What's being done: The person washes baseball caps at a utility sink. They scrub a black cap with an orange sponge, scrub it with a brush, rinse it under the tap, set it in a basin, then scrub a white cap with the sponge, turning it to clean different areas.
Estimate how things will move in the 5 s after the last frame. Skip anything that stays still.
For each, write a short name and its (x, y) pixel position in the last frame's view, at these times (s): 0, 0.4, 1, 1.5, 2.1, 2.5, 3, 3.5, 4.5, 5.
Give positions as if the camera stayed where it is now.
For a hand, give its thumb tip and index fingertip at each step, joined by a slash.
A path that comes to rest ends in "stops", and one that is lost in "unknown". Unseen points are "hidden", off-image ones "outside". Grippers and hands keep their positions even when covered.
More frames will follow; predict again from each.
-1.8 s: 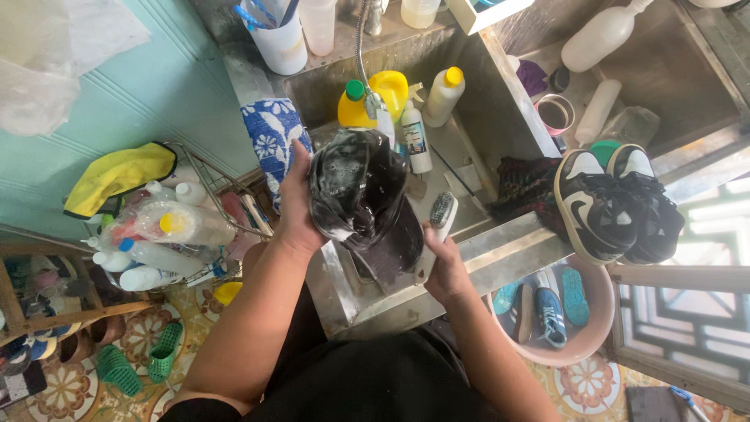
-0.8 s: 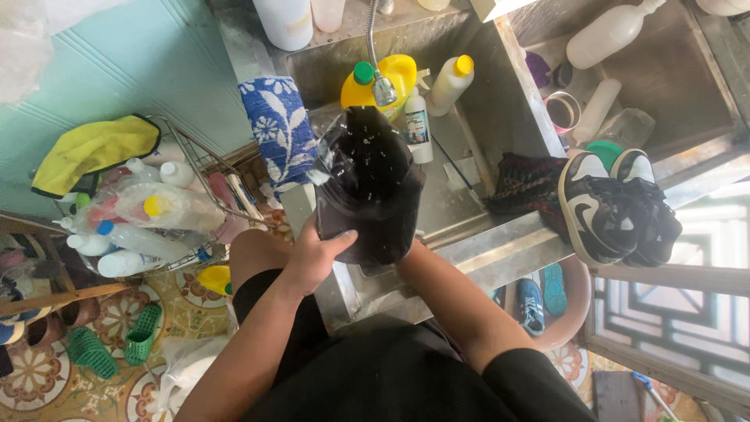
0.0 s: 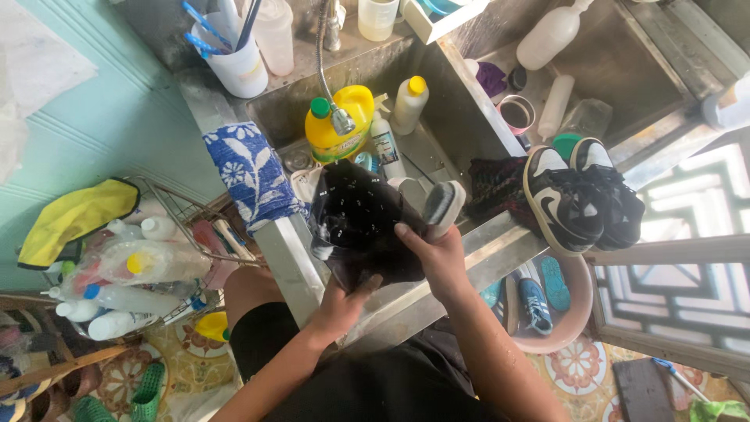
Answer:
black baseball cap: (366, 225) (370, 253) (373, 274) (366, 284) (368, 285) (374, 288) (368, 284) (374, 258) (371, 285) (366, 291)
orange scrub brush: (442, 211) (425, 222) (409, 233) (386, 243) (386, 244) (366, 263) (383, 250) (352, 285) (360, 275) (360, 263)
left hand: (379, 278)/(378, 259) (318, 264)/(283, 241) (375, 264)/(362, 272) (357, 282)/(370, 252) (356, 296)/(367, 251) (355, 299)/(362, 252) (357, 304)/(365, 252) (351, 309)/(358, 249) (357, 314)/(363, 257) (345, 310)/(358, 254)
right hand: (402, 232)/(401, 218) (414, 245)/(409, 227) (413, 238)/(406, 223) (386, 263)/(386, 230) (369, 270)/(365, 238) (368, 275)/(363, 248) (371, 268)/(368, 241) (368, 281)/(362, 250) (364, 284)/(354, 255) (365, 274)/(362, 247)

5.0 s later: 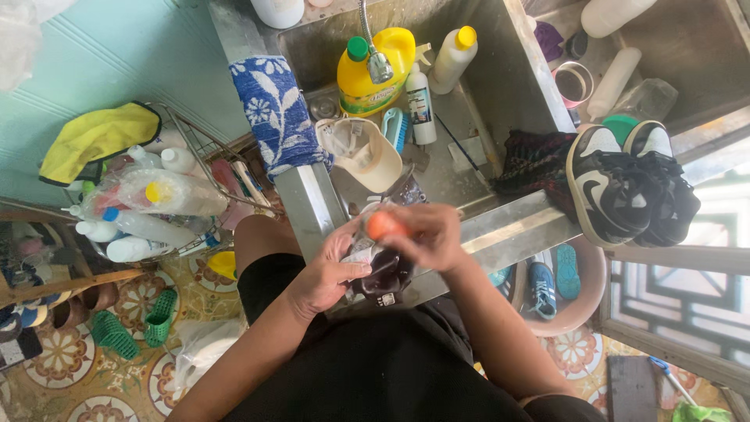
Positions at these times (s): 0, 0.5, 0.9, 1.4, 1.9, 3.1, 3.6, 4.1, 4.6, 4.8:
black baseball cap: (389, 256) (383, 250) (386, 257) (381, 252) (398, 224) (392, 221) (315, 219) (319, 231) (376, 220) (403, 203)
orange scrub brush: (386, 226) (406, 213) (390, 229) (413, 217) (379, 266) (430, 151) (406, 187) (391, 210) (397, 235) (404, 226)
left hand: (366, 273)/(385, 217) (365, 275)/(384, 217) (368, 274)/(389, 219) (365, 278)/(389, 219) (372, 280)/(395, 211) (378, 187)/(380, 163) (293, 264)/(279, 227) (283, 255)/(267, 222) (355, 251)/(343, 232) (382, 263)/(370, 237)
right hand: (390, 238)/(390, 210) (387, 238)/(386, 206) (392, 245)/(389, 213) (391, 242)/(391, 206) (394, 265)/(388, 231) (421, 180)/(423, 155) (352, 231)/(350, 221) (396, 212)/(394, 212) (414, 252)/(413, 216) (405, 245)/(407, 214)

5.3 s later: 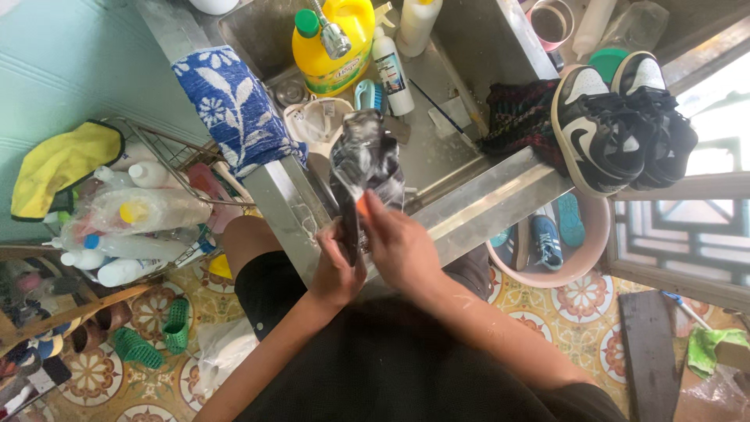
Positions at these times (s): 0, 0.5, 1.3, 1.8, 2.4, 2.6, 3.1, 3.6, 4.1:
black baseball cap: (366, 170) (348, 171) (340, 171) (355, 182) (348, 185) (352, 181) (363, 198) (371, 188) (375, 176)
orange scrub brush: (362, 204) (344, 207) (345, 203) (353, 211) (364, 191) (350, 207) (401, 184) (442, 169) (458, 191)
left hand: (358, 240)/(339, 224) (346, 238)/(328, 226) (338, 238)/(323, 228) (347, 244)/(328, 228) (341, 240)/(324, 227) (344, 245)/(334, 231) (341, 235)/(326, 225) (359, 227)/(334, 202) (346, 212)/(354, 193)
right hand: (366, 222)/(369, 189) (350, 221)/(348, 187) (350, 222)/(352, 190) (358, 222)/(356, 195) (363, 211)/(362, 181) (362, 211)/(360, 184) (403, 203)/(411, 173) (414, 188)/(409, 177) (414, 209)/(414, 195)

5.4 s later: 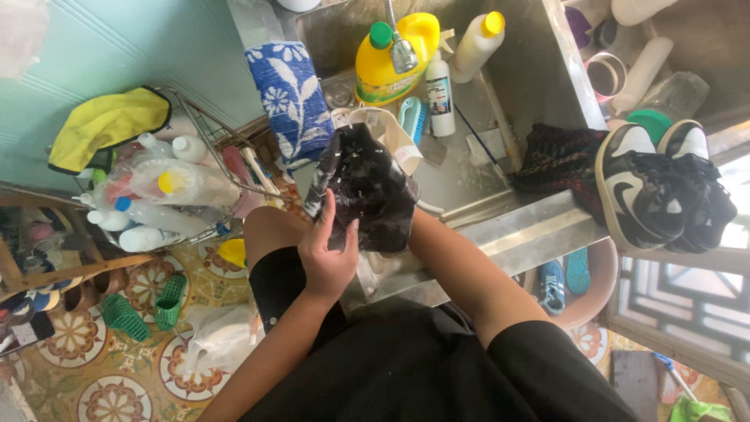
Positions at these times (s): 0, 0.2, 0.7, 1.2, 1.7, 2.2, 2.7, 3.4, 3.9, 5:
black baseball cap: (366, 190) (365, 188) (411, 186) (423, 195) (414, 204) (413, 206) (404, 211) (395, 209) (378, 166) (374, 159)
orange scrub brush: hidden hidden (429, 223) (411, 228) (451, 218) (404, 236) (430, 216) (397, 235) (427, 193) (399, 217)
left hand: (354, 221)/(329, 188) (352, 220)/(331, 188) (387, 230)/(405, 210) (403, 242)/(419, 226) (397, 247)/(418, 234) (390, 251)/(408, 237) (387, 257)/(409, 244) (387, 257)/(406, 242) (360, 194)/(354, 160) (355, 181)/(356, 153)
right hand: (342, 205)/(326, 188) (352, 209)/(336, 191) (435, 244)/(447, 212) (418, 252)/(426, 224) (434, 248)/(443, 223) (418, 253)/(426, 224) (418, 251)/(428, 223) (396, 252)/(388, 234) (429, 210)/(427, 188) (453, 17)/outside

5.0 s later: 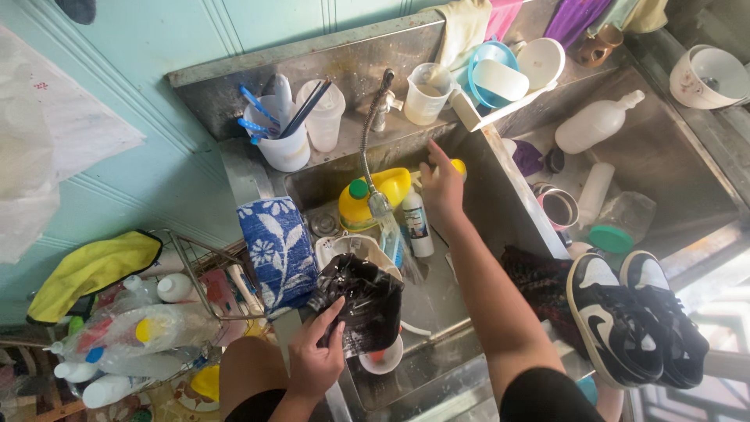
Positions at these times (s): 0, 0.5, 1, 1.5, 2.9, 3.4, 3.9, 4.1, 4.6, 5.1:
black baseball cap: (359, 302) (413, 290) (416, 286) (421, 280) (402, 293) (411, 293) (428, 286) (430, 279) (415, 276) (417, 272)
left hand: (341, 325)/(342, 298) (399, 300)/(398, 273) (400, 291)/(412, 303) (382, 277)/(398, 269) (346, 283)/(391, 274) (392, 263)/(394, 263) (396, 275)/(402, 260) (407, 258)/(413, 265) (380, 244)/(397, 238) (390, 241)/(401, 236)
right hand: (421, 171)/(429, 147) (437, 277)/(415, 276) (426, 266)/(432, 268) (470, 257)/(464, 251) (443, 256)/(414, 259) (441, 275)/(429, 273) (469, 255)/(472, 262) (463, 246)/(469, 256) (439, 250)/(431, 255) (437, 260)/(430, 275)

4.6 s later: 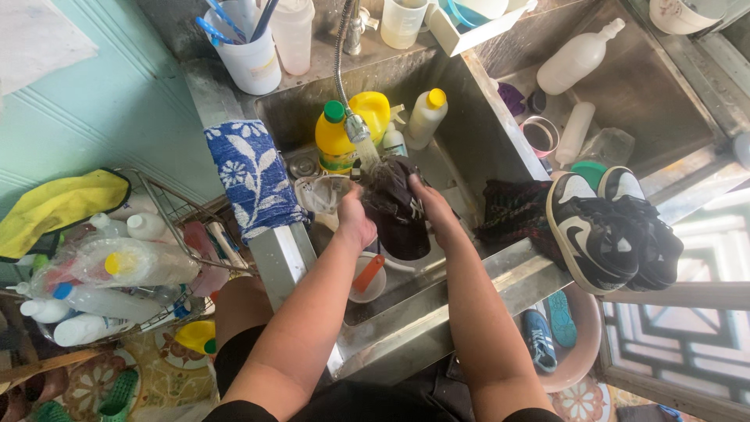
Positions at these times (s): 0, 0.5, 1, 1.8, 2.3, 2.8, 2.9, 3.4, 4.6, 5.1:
black baseball cap: (395, 209) (397, 205) (394, 213) (376, 216) (385, 225) (411, 230) (414, 223) (426, 217) (430, 219) (391, 193)
left hand: (358, 177)/(376, 171) (368, 171)/(379, 166) (374, 176)/(386, 162) (353, 194)/(334, 188) (360, 203)/(360, 199) (383, 201)/(390, 195) (385, 198)/(394, 186) (391, 197)/(399, 189) (414, 216)/(409, 205) (370, 180)/(381, 178)
right hand: (418, 178)/(412, 189) (417, 191)/(412, 212) (406, 236)/(410, 208) (410, 229)/(407, 232) (419, 239)/(415, 243) (439, 250)/(436, 234) (441, 243)/(444, 222) (466, 228)/(471, 216) (462, 222)/(464, 189) (420, 191)/(427, 197)

